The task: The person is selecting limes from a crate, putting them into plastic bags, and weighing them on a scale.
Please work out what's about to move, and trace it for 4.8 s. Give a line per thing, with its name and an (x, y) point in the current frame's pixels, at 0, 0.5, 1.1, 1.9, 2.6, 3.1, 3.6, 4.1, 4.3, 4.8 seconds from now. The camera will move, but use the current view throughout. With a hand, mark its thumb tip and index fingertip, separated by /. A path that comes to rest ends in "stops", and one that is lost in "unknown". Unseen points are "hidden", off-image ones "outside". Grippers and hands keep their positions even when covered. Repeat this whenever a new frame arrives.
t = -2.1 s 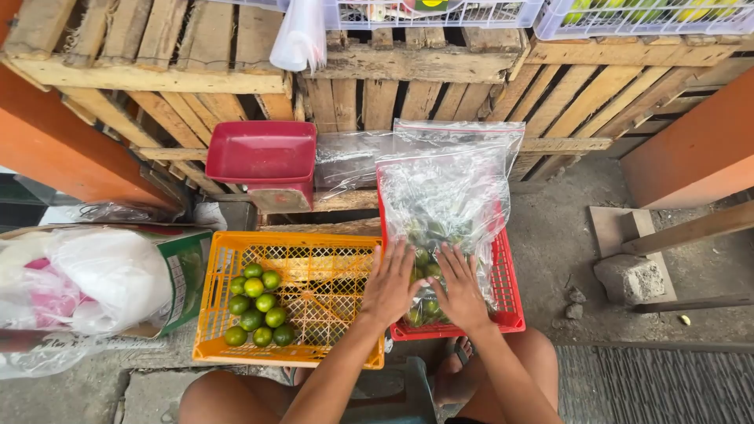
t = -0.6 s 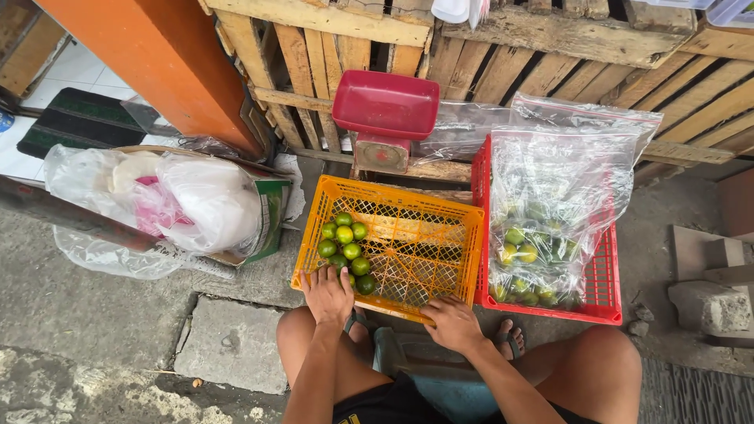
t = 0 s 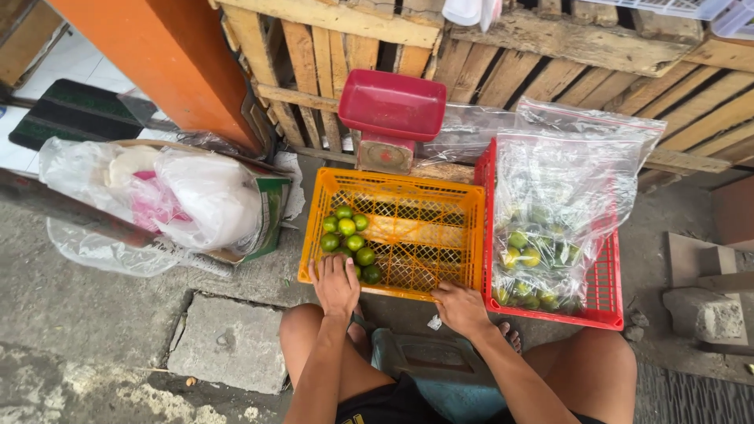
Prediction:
left hand: (349, 259)/(345, 260) (327, 250)/(315, 241) (307, 245)/(306, 236) (310, 246)/(308, 233) (309, 248)/(308, 232) (376, 251)/(376, 239) (355, 242)/(358, 230) (333, 246)/(334, 231) (347, 250)/(346, 232) (378, 273)/(373, 249)

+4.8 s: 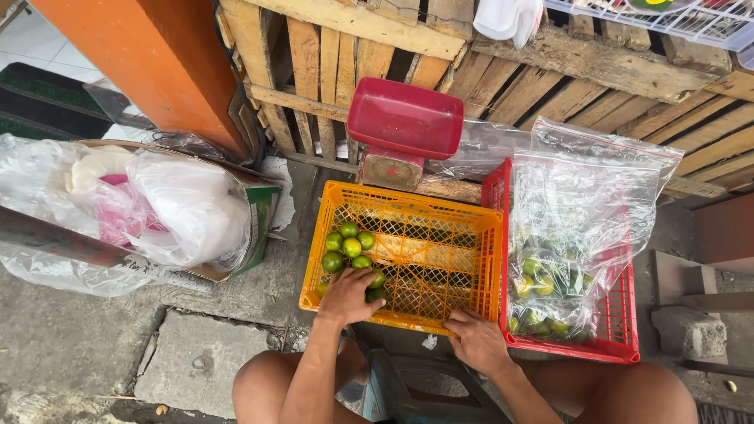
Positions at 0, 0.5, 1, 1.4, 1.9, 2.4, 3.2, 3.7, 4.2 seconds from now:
left hand: (386, 302)/(379, 274) (390, 305)/(382, 292) (386, 307)/(381, 294) (367, 288)/(376, 277) (369, 292)/(367, 288) (363, 300)/(376, 289) (375, 288)/(381, 274) (342, 272)/(347, 261) (338, 267)/(345, 267)

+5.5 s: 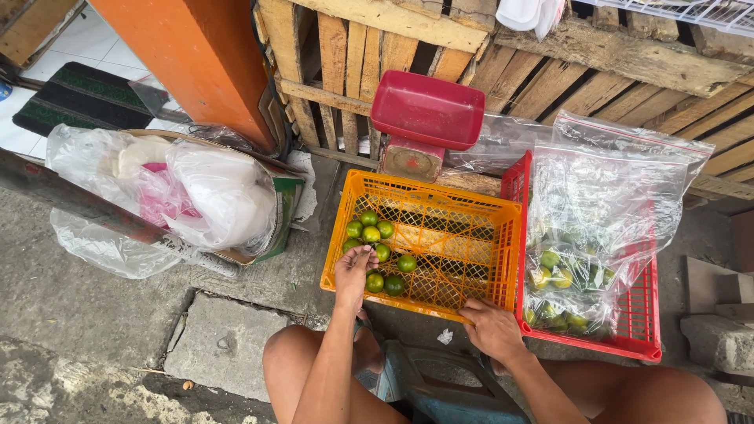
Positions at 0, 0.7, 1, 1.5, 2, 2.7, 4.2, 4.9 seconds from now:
left hand: (368, 248)/(372, 249) (370, 252)/(375, 253) (379, 255)/(383, 260) (422, 239)/(429, 231) (400, 285)/(391, 269) (395, 276)/(385, 285) (391, 276)/(385, 282) (391, 281)/(386, 285)

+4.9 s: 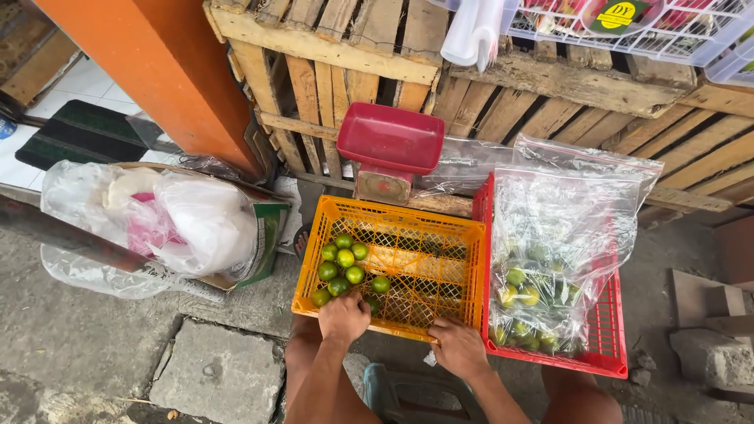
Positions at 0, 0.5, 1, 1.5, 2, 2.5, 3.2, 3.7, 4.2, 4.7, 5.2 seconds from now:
empty clear zip bag: (467, 167) (467, 167) (467, 167) (471, 162) (473, 161) (477, 131) (560, 149) (547, 220) (401, 266) (406, 265) (439, 252)
left hand: (363, 303)/(359, 307) (360, 304)/(357, 310) (364, 302)/(362, 304) (326, 266)/(312, 243) (321, 267)/(307, 244) (308, 273)/(299, 252) (381, 266)/(377, 239) (428, 248)/(429, 232) (358, 287)/(367, 280) (412, 306)/(418, 307) (379, 318)/(385, 307)
right hand: (433, 340)/(433, 339) (431, 342)/(433, 339) (427, 350)/(426, 325) (447, 204)/(436, 195) (451, 186)/(450, 181) (499, 121)/(499, 110) (625, 174)/(644, 134) (699, 232)/(663, 194) (457, 309)/(455, 271) (425, 316)/(421, 298) (494, 276)/(492, 268)

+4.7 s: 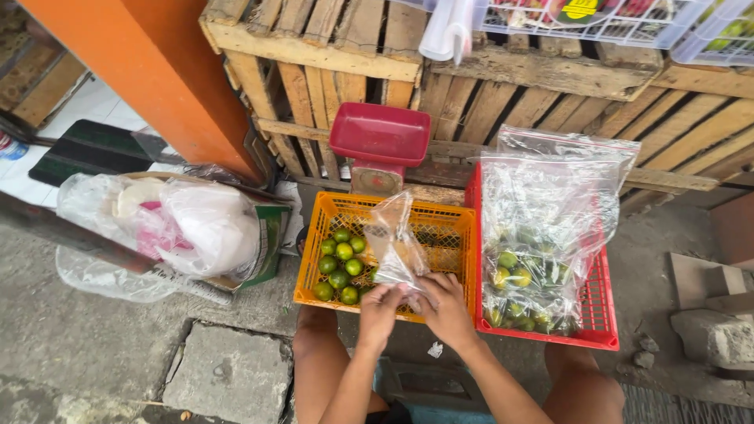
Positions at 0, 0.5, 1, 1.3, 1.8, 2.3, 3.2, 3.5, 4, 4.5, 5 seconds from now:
empty clear zip bag: (397, 247) (428, 232) (426, 237) (423, 225) (405, 230) (391, 250) (423, 268) (433, 258) (518, 128) (471, 147) (466, 155)
green-yellow lime: (379, 272) (379, 272) (379, 272) (379, 272) (379, 272) (379, 272) (379, 272) (379, 272) (379, 272) (379, 272) (374, 248)
left hand: (405, 286)/(411, 287) (375, 299)/(380, 288) (332, 293)/(334, 281) (332, 289)/(330, 276) (378, 288)/(375, 276) (386, 272)/(392, 271) (393, 274)/(402, 269) (400, 288)/(446, 276) (373, 264)/(380, 247) (323, 275)/(306, 252) (340, 270)/(332, 248)
right hand: (418, 295)/(414, 278) (479, 251)/(477, 244) (434, 243)/(431, 231) (407, 274)/(418, 226) (403, 260)/(406, 264) (425, 283)/(419, 280) (471, 293)/(471, 270) (480, 286)/(468, 270) (543, 160)/(555, 127) (408, 174)/(419, 163) (370, 257)/(365, 240)

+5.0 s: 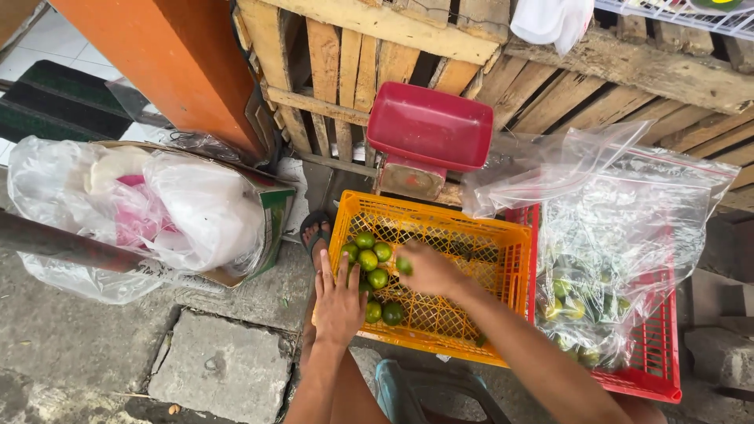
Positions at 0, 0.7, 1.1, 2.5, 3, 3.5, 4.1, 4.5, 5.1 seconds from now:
green-yellow lime: (404, 265) (444, 141) (442, 152) stops
dark green lime: (392, 313) (392, 313) (389, 315) (417, 135) stops
bright yellow-green lime: (368, 259) (368, 259) (368, 259) (368, 259) (399, 207) (443, 134) stops
light green lime: (378, 278) (378, 278) (378, 278) (378, 278) (378, 278) (378, 278) (378, 278) (376, 278) (436, 170)
left hand: (366, 292)/(357, 265) (371, 301)/(353, 273) (352, 296)/(353, 280) (352, 295)/(353, 284) (345, 297)/(347, 289) stops
right hand: (401, 277)/(394, 256) (449, 140)/(443, 131) (388, 326)/(382, 309) (423, 153)/(412, 153) (362, 278)/(359, 255) (437, 146)/(443, 118) (458, 137)/(451, 133) (385, 293)/(368, 284) (419, 186)/(434, 156)

